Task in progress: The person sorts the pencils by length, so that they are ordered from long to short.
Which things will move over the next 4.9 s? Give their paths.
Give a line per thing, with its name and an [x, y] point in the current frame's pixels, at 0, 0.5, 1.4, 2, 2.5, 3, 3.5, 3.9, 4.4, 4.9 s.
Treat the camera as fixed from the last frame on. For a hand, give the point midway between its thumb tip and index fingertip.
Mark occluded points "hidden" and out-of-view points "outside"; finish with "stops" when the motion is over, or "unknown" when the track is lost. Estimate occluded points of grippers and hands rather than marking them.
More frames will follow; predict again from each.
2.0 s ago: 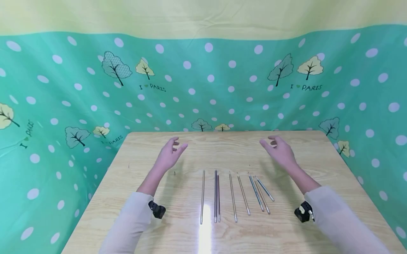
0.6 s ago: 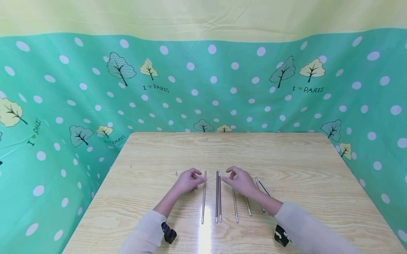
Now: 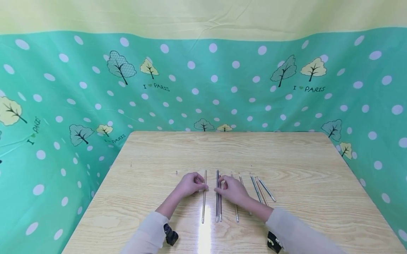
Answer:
yellow pencil: [205, 195] [205, 195] [201, 193] [202, 187] [203, 182] [204, 178] [202, 174] [202, 170] [201, 165] [200, 160]
dark navy pencil: [218, 195] [217, 195] [217, 195] [220, 186] [222, 183] [224, 178] [224, 173] [223, 168] [220, 161] [217, 159]
left hand: [203, 186] [203, 188] [201, 187] [200, 180] [201, 175] [201, 170] [200, 166] [199, 163] [198, 156] [197, 151]
right hand: [214, 187] [214, 190] [214, 193] [216, 185] [219, 177] [220, 171] [220, 166] [219, 161] [216, 156] [214, 153]

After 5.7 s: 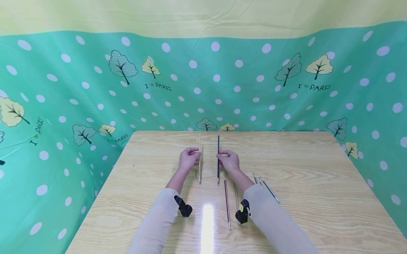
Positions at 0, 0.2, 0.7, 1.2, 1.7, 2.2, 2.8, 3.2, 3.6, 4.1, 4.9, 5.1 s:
yellow pencil: [200, 159] [197, 159] [190, 159] [186, 159] [186, 159] [187, 161] stops
dark navy pencil: [218, 159] [219, 160] [220, 160] [222, 160] [226, 159] [229, 159] [230, 159] [230, 160] [226, 159] [220, 161] [206, 162] [204, 162]
left hand: [197, 152] [195, 152] [188, 153] [182, 153] [183, 154] [184, 155] [185, 157] [185, 158] stops
right hand: [215, 155] [215, 155] [217, 155] [219, 154] [223, 154] [226, 154] [227, 154] [226, 154] [223, 154] [217, 155] [204, 157] [202, 157]

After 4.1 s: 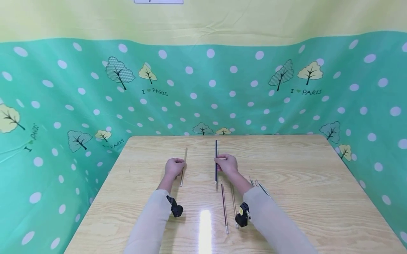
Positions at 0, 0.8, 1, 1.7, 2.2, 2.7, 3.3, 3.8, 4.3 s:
dark navy pencil: [216, 164] [203, 166] [201, 166] [200, 167] [201, 168] stops
right hand: [213, 159] [200, 161] [198, 161] [198, 164] [199, 165] [200, 165] [199, 166] [200, 166] [203, 164]

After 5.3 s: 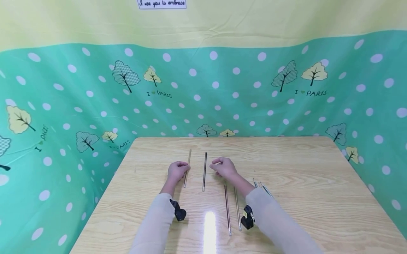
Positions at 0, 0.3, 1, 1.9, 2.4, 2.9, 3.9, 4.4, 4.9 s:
left hand: [186, 166] [186, 166] [185, 164] [194, 168] [208, 180] [218, 195] [223, 201] stops
right hand: [209, 166] [212, 167] [218, 170] [231, 176] [234, 183] [236, 191] [235, 196] [233, 197] [233, 199]

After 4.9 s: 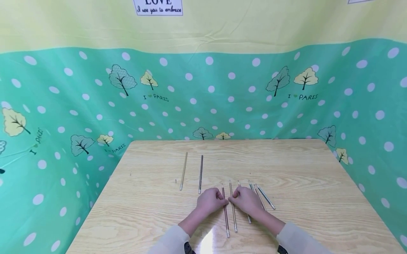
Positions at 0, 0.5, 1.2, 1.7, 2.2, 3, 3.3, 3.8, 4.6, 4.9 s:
red pencil: [226, 210] [219, 207] [218, 205] [221, 201] [221, 196] [220, 194] [220, 194] [219, 193] [219, 190] [218, 184]
yellow sharpened pencil: [233, 206] [233, 205] [235, 203] [236, 201] [236, 196] [238, 192] stops
left hand: [222, 203] [219, 202] [219, 199] [220, 193] [219, 187] [218, 185] [218, 185] [218, 184] [217, 180] [216, 174]
right hand: [229, 200] [230, 200] [230, 200] [231, 193] [233, 188] [234, 184] stops

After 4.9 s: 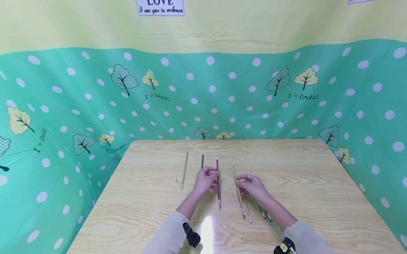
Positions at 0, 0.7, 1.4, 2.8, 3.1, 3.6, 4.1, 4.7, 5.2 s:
red pencil: [219, 183] [215, 176] stops
yellow sharpened pencil: [238, 190] [241, 190] [241, 190] [242, 189] [242, 189] [243, 189] [243, 188] [240, 185] [235, 181]
left hand: [216, 173] [213, 167] [211, 165] [214, 166] stops
right hand: [235, 182] [237, 182] [238, 182] [238, 181] [239, 181] [239, 181] [239, 179] [236, 175] [232, 171]

